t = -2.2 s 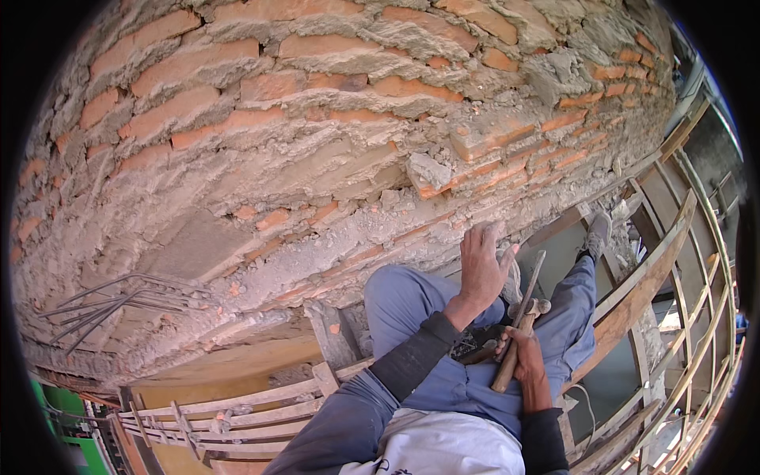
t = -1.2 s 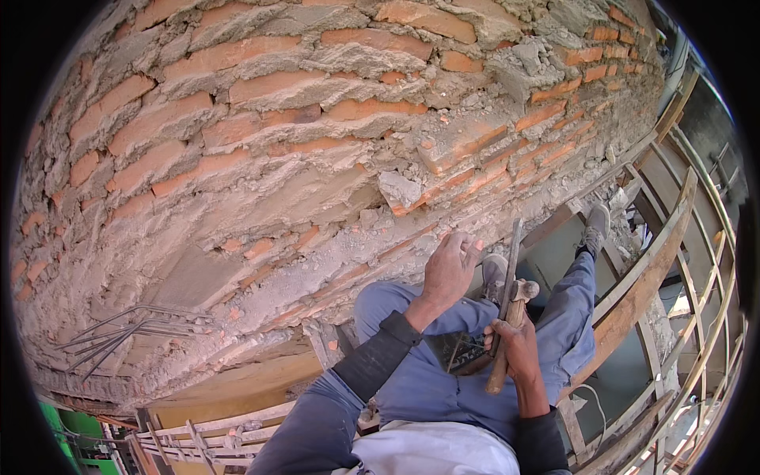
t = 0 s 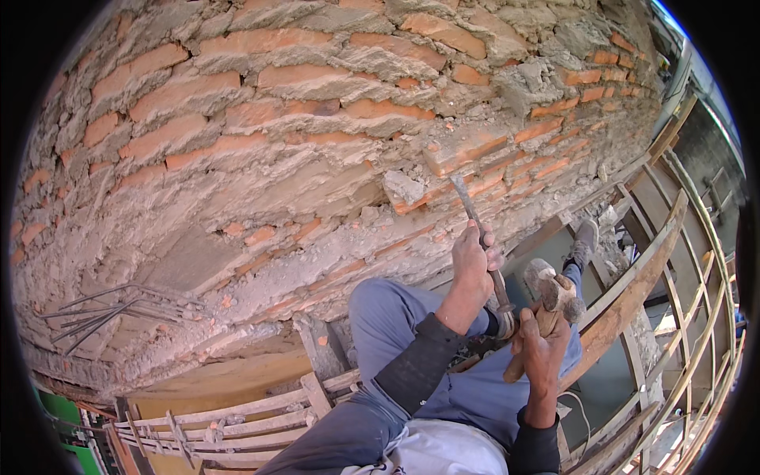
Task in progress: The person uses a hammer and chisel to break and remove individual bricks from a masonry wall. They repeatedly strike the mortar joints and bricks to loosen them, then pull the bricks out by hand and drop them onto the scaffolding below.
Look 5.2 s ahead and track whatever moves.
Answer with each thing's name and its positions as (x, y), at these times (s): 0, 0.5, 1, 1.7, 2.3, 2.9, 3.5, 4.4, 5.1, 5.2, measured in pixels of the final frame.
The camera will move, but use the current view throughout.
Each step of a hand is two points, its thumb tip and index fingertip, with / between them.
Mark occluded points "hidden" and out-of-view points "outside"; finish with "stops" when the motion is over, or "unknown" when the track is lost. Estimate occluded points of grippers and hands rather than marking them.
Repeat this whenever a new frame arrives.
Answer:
hammer with wooden handle: (547, 311) (582, 335) (604, 357) (575, 329) (553, 316) (587, 374) (534, 330) (511, 293) (534, 323) (538, 331)
steel chisel: (484, 243) (495, 229) (497, 220) (497, 222) (495, 228) (499, 224) (484, 231) (479, 226) (493, 263) (497, 280)
left hand: (471, 222)/(486, 228) (475, 204)/(492, 208) (478, 195)/(496, 201) (479, 193)/(496, 200) (482, 205)/(498, 217) (476, 188)/(491, 199) (471, 203)/(487, 216) (470, 199)/(486, 215) (469, 172)/(458, 129) (467, 172)/(459, 128)
right hand: (527, 311)/(530, 315) (559, 333)/(561, 332) (578, 341)/(572, 349) (554, 320)/(557, 324) (534, 319)/(537, 322) (543, 336)/(542, 339) (511, 324)/(516, 324) (502, 277)/(503, 276) (529, 307)/(531, 307) (534, 317)/(535, 317)

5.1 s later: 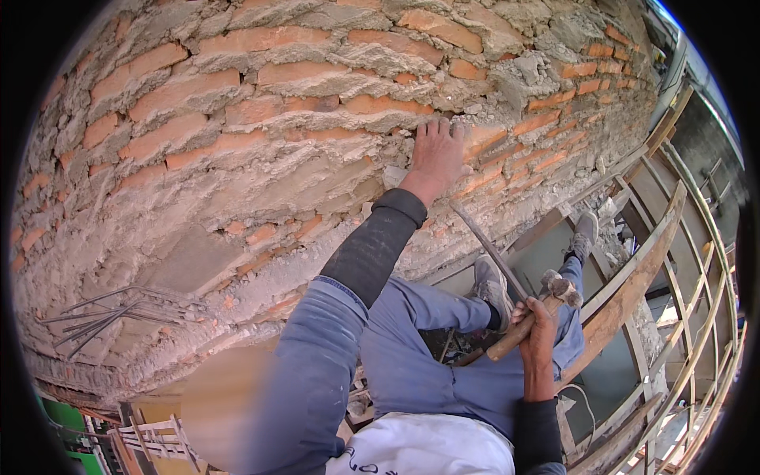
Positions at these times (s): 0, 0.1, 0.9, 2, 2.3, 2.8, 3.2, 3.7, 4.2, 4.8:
hammer with wooden handle: (537, 315) (540, 323) (536, 333) (542, 327) (545, 322) (547, 315) (549, 324) hidden hidden (505, 327)
steel chisel: (494, 255) (498, 273) (512, 294) (507, 296) (508, 296) (510, 296) (517, 303) hidden hidden (459, 286)
whole red brick: (473, 140) (474, 142) (358, 209) (268, 358) (279, 357) (293, 360) hidden hidden hidden hidden
left hand: (468, 166)/(456, 123) (466, 166)/(457, 122) (352, 245)/(325, 195) (280, 368)/(275, 371) (287, 365)/(286, 368) (301, 369)/(291, 361) (266, 355)/(264, 352) (208, 458)/(204, 453) (361, 470)/(407, 414) (450, 271)/(462, 269)
right hand: (531, 299)/(533, 299) (536, 309)/(537, 309) (533, 316)/(533, 316) (536, 303)/(539, 307) (539, 299)/(540, 303) (540, 295)/(541, 301) (540, 302)/(540, 306) (533, 308)/(535, 312) (522, 318)/(521, 318) (493, 321)/(495, 327)

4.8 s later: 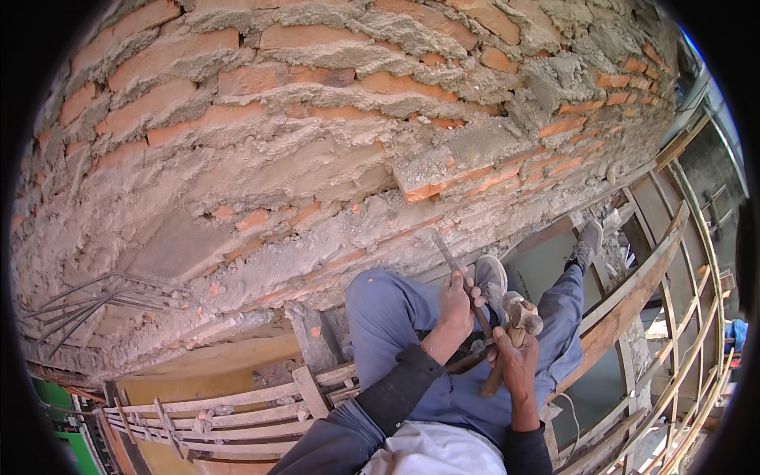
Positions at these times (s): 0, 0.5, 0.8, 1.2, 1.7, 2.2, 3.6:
hammer with wooden handle: (511, 338) (549, 318) (589, 335) (584, 327) (610, 345) (556, 302) (450, 298)
steel chisel: (464, 289) (491, 257) (511, 240) (530, 217) (530, 216) (507, 193) (366, 307)
left hand: (457, 272)/(469, 271) (485, 237)/(498, 242) (503, 208)/(511, 214) (519, 188)/(526, 196) (515, 182)/(522, 190) (495, 162)/(499, 166) (369, 286)/(371, 289)
right hand: (500, 332)/(500, 338) (536, 313)/(537, 317) (577, 329)/(573, 330) (568, 324)/(568, 327) (594, 335)/(589, 335) (541, 299)/(543, 303) (461, 256)/(446, 266)

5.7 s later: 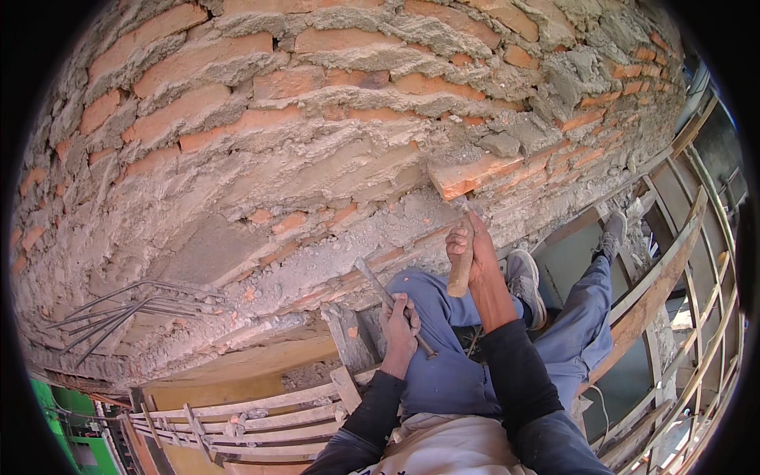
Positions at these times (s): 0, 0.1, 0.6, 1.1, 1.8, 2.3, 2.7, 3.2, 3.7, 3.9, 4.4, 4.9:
hammer with wooden handle: (462, 247) (463, 236) (470, 242) (486, 280) (521, 225) (521, 219) (522, 188) (524, 182) (527, 169) (523, 176) (513, 208) (449, 288)
steel chisel: (395, 309) (396, 301) (397, 301) (425, 284) (428, 286) (446, 224) (447, 223) (380, 308) (317, 360) (331, 340) (432, 265) (384, 295)
broken red brick piece: (455, 175) (455, 175) (455, 175) (455, 175) (455, 175) (452, 171) (456, 184) (382, 270) (311, 340) hidden hidden hidden
broken red brick piece: (499, 154) (499, 154) (499, 154) (499, 154) (499, 154) (499, 154) (494, 152) (499, 150) (499, 146) (497, 150) (492, 169) (398, 261)
left hand: (404, 291)/(403, 295) (404, 289)/(402, 292) (405, 289)/(404, 293) (430, 262)/(432, 276) (426, 263)/(430, 275) (429, 187)/(435, 187) (448, 187)/(445, 196) (369, 278)/(372, 283) (307, 336)/(309, 343) (330, 316)/(331, 324) (446, 237)/(440, 244) (394, 271)/(391, 277)
right hand: (473, 206)/(463, 219) (472, 205)/(461, 217) (477, 207)/(466, 218) (492, 248)/(482, 262) (537, 200)/(525, 208) (540, 188)/(527, 201) (517, 160)/(518, 160) (525, 153)/(521, 154) (526, 147)/(520, 150) (522, 150)/(517, 151) (515, 176)/(513, 172) (432, 264)/(441, 246)

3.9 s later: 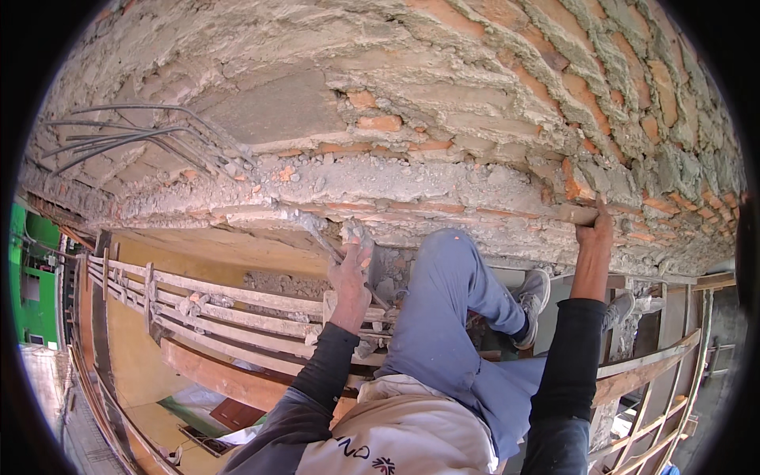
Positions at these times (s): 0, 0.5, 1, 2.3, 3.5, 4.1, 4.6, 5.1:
hammer with wooden handle: (584, 215) (569, 235) (493, 271) (557, 344) (643, 396) (618, 364) (618, 352) (620, 350)
steel chisel: (344, 264) (486, 242) (432, 245) (564, 279) (602, 262) stops
broken red brick piece: (582, 180) (580, 194) (475, 221) hidden hidden hidden hidden hidden
left hand: (357, 240)/(351, 248) (513, 224)/(501, 227) (456, 228)/(446, 232) (575, 254)/(578, 262) (601, 239)/(599, 238) (604, 240)/(602, 242) (604, 238)/(602, 239) (602, 237)/(598, 236)
right hand: (597, 194)/(591, 193) (586, 211)/(585, 207) (494, 241)/(502, 229) (561, 331)/(557, 332) (653, 388)/(643, 390) (629, 362)/(623, 366) (619, 343)/(613, 349) (621, 344)/(616, 351)

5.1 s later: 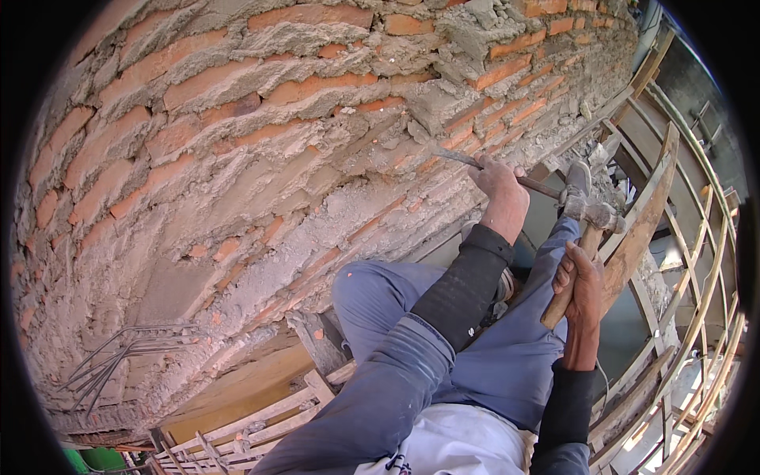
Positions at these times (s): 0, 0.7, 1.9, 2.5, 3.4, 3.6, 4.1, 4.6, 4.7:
hammer with wooden handle: (582, 249) (656, 274) (641, 263) (573, 249) (537, 257) (516, 258) (547, 298) (541, 305) (540, 305)
steel chisel: (501, 172) (501, 171) (503, 172) (495, 177) (475, 208) (467, 209) (500, 249) (500, 261) (499, 261)
grey mortar chunk: (397, 158) (397, 158) (397, 158) (397, 158) (397, 158) (397, 158) (394, 138) (383, 155) (366, 171)
left hand: (481, 158)/(482, 158) (483, 158)/(484, 157) (477, 156)/(491, 158) (469, 154)/(478, 153) (463, 171)/(477, 186) (450, 179)/(438, 183) (421, 164)/(414, 128) (398, 176)/(396, 143) (387, 191)/(379, 153)
right hand: (578, 244)/(578, 253) (660, 248)/(657, 260) (641, 245)/(639, 256) (557, 249)/(560, 254) (530, 249)/(523, 249) (502, 252)/(503, 247) (536, 296)/(530, 294) stops

